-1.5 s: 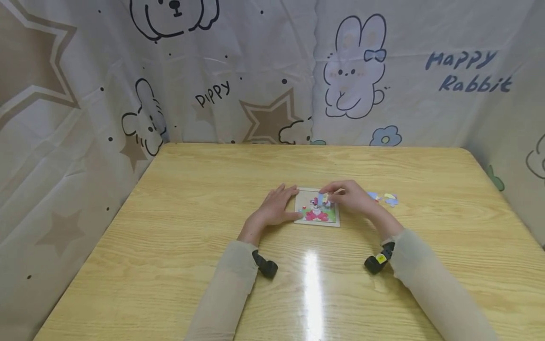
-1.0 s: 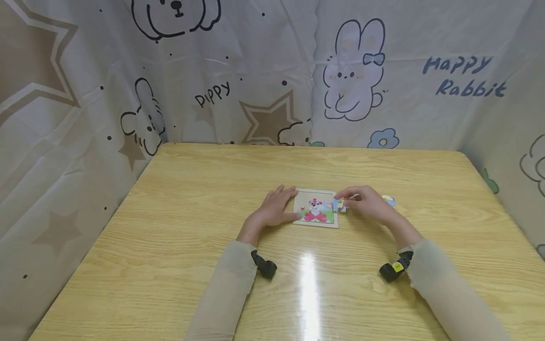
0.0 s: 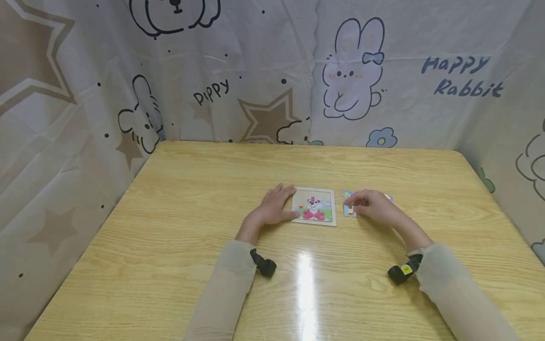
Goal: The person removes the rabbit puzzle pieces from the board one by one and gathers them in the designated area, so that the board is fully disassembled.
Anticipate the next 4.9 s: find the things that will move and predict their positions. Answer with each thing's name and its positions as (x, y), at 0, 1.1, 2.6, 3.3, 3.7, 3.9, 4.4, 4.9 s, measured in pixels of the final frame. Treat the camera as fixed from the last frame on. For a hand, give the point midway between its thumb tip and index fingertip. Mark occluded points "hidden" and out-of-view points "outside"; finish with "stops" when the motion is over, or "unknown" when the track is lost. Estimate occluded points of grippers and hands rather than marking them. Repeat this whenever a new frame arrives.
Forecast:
rabbit face puzzle piece: (313, 205) (313, 204) (320, 202) (350, 206) (359, 208) (363, 210) (372, 211) (373, 213)
right hand: (347, 205) (312, 202) (321, 196) (349, 200) (358, 202) (363, 204) (369, 205) (368, 206)

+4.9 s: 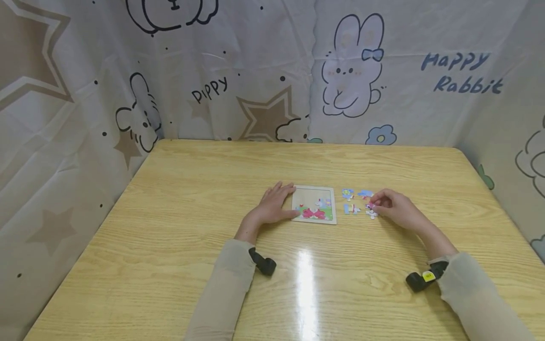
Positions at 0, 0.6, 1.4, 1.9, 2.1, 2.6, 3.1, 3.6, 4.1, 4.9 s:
pale blue and green puzzle piece: (324, 204) (324, 204) (324, 203) (325, 203) (326, 202) (333, 201) (352, 202) (365, 206) (381, 210) (389, 212)
right hand: (368, 204) (334, 200) (322, 200) (325, 198) (325, 198) (333, 196) (350, 198) (364, 200) (379, 203) (385, 205)

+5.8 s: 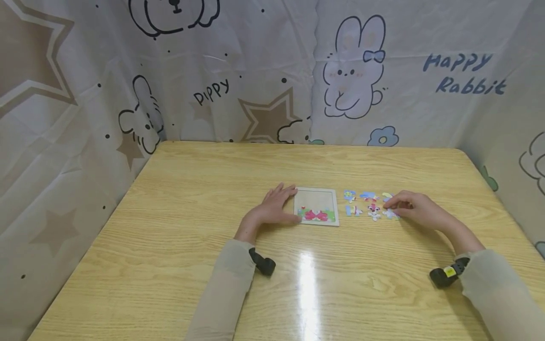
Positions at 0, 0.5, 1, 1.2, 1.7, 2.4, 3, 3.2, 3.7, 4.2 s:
green corner puzzle piece with small flower: (304, 214) (304, 214) (304, 214) (304, 214) (303, 213) (304, 213) (308, 213) (313, 214) (329, 217) (342, 221)
right hand: (385, 207) (366, 202) (324, 205) (313, 207) (303, 211) (303, 210) (308, 208) (313, 209) (329, 212) (342, 217)

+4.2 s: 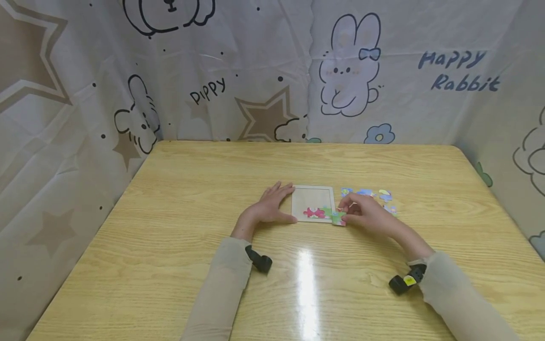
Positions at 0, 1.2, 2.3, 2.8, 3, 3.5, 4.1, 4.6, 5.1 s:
green corner puzzle piece with small flower: (339, 218) (352, 226) stops
red and pink puzzle piece: (313, 213) (313, 213) (313, 213) (312, 212) (312, 213) (314, 213) (321, 212) (340, 214) (355, 217)
right hand: (339, 214) (350, 220) (317, 209) (311, 209) (312, 210) (312, 209) (322, 208) (339, 210) (354, 214)

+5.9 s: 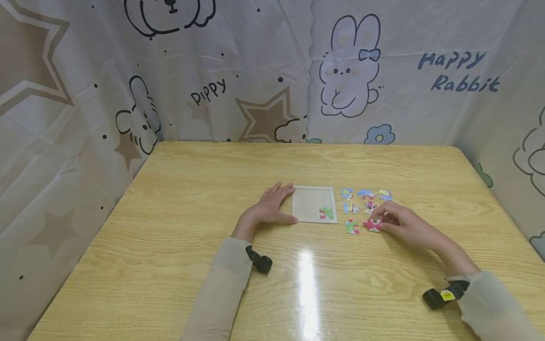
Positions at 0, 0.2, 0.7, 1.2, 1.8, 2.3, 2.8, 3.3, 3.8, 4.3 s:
green corner puzzle piece with red patch: (326, 213) (326, 213) (326, 213) (326, 213) (326, 213) (327, 213) (326, 213) (335, 213) (355, 217) (378, 222)
right hand: (371, 221) (372, 221) (371, 222) (354, 217) (328, 210) (325, 210) (327, 209) (336, 208) (356, 212) (378, 216)

